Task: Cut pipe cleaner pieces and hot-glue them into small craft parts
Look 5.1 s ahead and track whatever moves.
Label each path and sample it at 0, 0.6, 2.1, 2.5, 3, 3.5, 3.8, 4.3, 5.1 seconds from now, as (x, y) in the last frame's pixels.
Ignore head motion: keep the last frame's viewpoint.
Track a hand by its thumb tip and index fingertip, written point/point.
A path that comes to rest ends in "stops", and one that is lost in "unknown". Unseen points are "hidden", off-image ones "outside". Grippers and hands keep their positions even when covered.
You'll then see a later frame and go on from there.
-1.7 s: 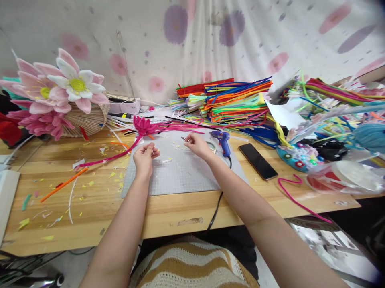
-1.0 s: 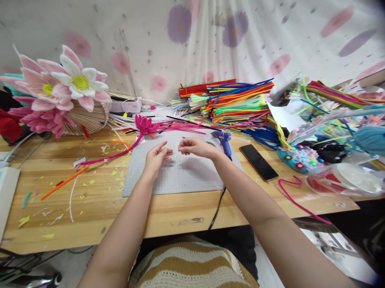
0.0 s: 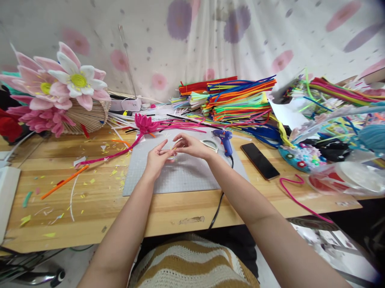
small yellow pipe cleaner piece: (174, 150) (174, 149) (173, 148) (173, 147) (175, 151) (175, 151) (175, 151) (174, 149) (167, 146)
left hand: (176, 150)/(166, 140) (175, 150)/(165, 140) (175, 149)/(174, 145) (176, 150)/(174, 144) (177, 152)/(169, 139) (176, 151)/(169, 138) (175, 151)/(169, 139) (176, 150)/(175, 151) (168, 146)/(168, 146)
right hand: (175, 151)/(174, 142) (176, 149)/(176, 139) (174, 148)/(176, 138) (174, 149)/(176, 138) (175, 146)/(175, 139) (174, 147)/(175, 140) (173, 148)/(174, 139) (172, 148)/(173, 139) (172, 161)/(171, 152)

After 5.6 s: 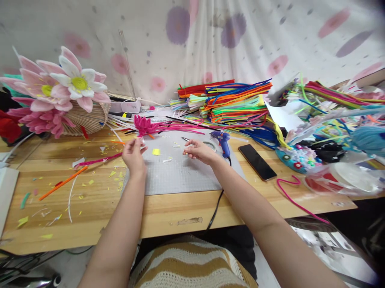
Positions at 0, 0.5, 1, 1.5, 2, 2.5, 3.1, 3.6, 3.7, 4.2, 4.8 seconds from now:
small yellow pipe cleaner piece: (170, 148) (175, 149) (172, 150) (174, 150) (173, 151) (172, 151) (172, 150) (165, 146) (160, 144) (157, 144) (170, 150)
left hand: (141, 140)/(142, 140) (175, 151)/(175, 149) (172, 148)/(170, 148) (176, 152)/(174, 152) (177, 153)/(175, 153) (176, 154)/(175, 155) (175, 151)/(174, 152) (169, 148)/(167, 149) (164, 146)/(162, 147) (162, 144)/(160, 146) (172, 149)/(172, 151)
right hand: (183, 150)/(186, 146) (174, 151)/(176, 151) (173, 150)/(175, 149) (174, 149)/(175, 150) (172, 149)/(173, 150) (170, 150)/(171, 151) (170, 148)/(171, 149) (179, 134)/(179, 134) (182, 136)/(182, 136) (180, 140)/(179, 141) (174, 148)/(174, 144)

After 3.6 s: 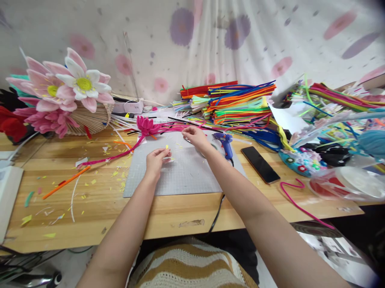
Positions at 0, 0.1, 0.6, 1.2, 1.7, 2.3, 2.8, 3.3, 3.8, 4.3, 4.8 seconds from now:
small yellow pipe cleaner piece: (167, 147) (162, 145) (160, 145) (172, 152) (174, 151) (161, 145) (163, 145) (169, 149) (171, 150) (163, 147) (165, 148)
left hand: (171, 149)/(169, 150) (166, 147)/(164, 147) (164, 145)/(162, 147) (175, 151)/(174, 152) (178, 155)/(177, 155) (166, 147)/(165, 147) (167, 146)/(165, 147) (173, 150)/(172, 150) (176, 152)/(174, 153) (168, 147)/(166, 149) (169, 148)/(167, 149)
right hand: (181, 135)/(181, 135) (185, 137)/(184, 137) (183, 142)/(181, 142) (176, 149)/(176, 145) (175, 151)/(174, 147) (181, 144)/(182, 144) (184, 144)/(182, 144) (175, 149)/(173, 144) (174, 149)/(171, 143) (181, 149)/(182, 148) (176, 151)/(176, 152)

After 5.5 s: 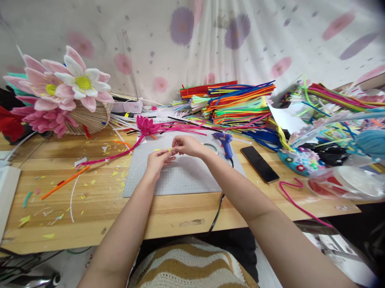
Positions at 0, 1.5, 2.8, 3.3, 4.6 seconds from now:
left hand: (174, 151)/(173, 151) (175, 152)/(173, 152) (176, 152)/(175, 152) (168, 145)/(170, 145) (116, 140)/(121, 143)
right hand: (173, 151)/(174, 149) (170, 153)/(170, 150) (169, 149)/(170, 150) (169, 146)/(171, 148) (183, 140)/(185, 142)

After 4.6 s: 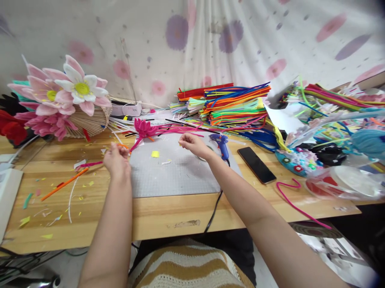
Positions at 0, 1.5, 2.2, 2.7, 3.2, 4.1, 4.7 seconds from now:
white-handled scissors: (203, 150) (203, 150) (203, 150) (197, 148) (195, 147) (147, 162) (138, 162)
small yellow pipe cleaner piece: hidden (175, 152) (176, 153) (166, 151) (150, 153) (129, 161) (121, 162)
left hand: (113, 143)/(118, 146) (175, 150)/(177, 153) (176, 153)/(176, 154) (170, 155)/(168, 155) (153, 154)/(152, 154) (132, 164)/(132, 163) (123, 166)/(124, 164)
right hand: (179, 142)/(181, 144) (174, 149)/(176, 150) (172, 149)/(174, 150) (202, 151)/(201, 146) (197, 154)/(199, 150) (144, 171)/(156, 167) (135, 172)/(148, 166)

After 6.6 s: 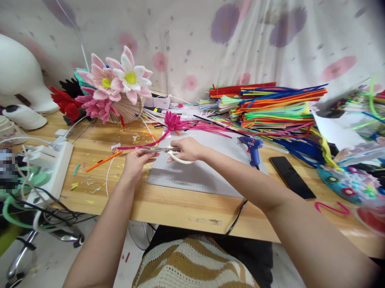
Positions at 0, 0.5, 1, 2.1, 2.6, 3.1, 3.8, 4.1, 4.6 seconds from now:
white-handled scissors: (168, 151) (165, 151) (163, 151) (179, 136) (179, 133) (180, 133) (183, 146) (181, 150) (173, 150)
small yellow pipe cleaner piece: (153, 150) (150, 151) (147, 151) (176, 152) (175, 150) (175, 149) (171, 150) (162, 150) (152, 151)
left hand: (157, 153)/(154, 151) (153, 153)/(151, 152) (150, 153)/(148, 151) (179, 153)/(178, 152) (177, 150)/(176, 150) (177, 150)/(176, 150) (172, 152)/(170, 150) (165, 153)/(164, 150) (155, 154)/(154, 153)
right hand: (167, 160)/(175, 152) (164, 160)/(171, 153) (162, 159)/(171, 153) (173, 150)/(176, 143) (173, 148)/(177, 140) (172, 145)/(179, 140) (179, 154)/(186, 148) (181, 162)/(184, 152) (174, 160)/(180, 151)

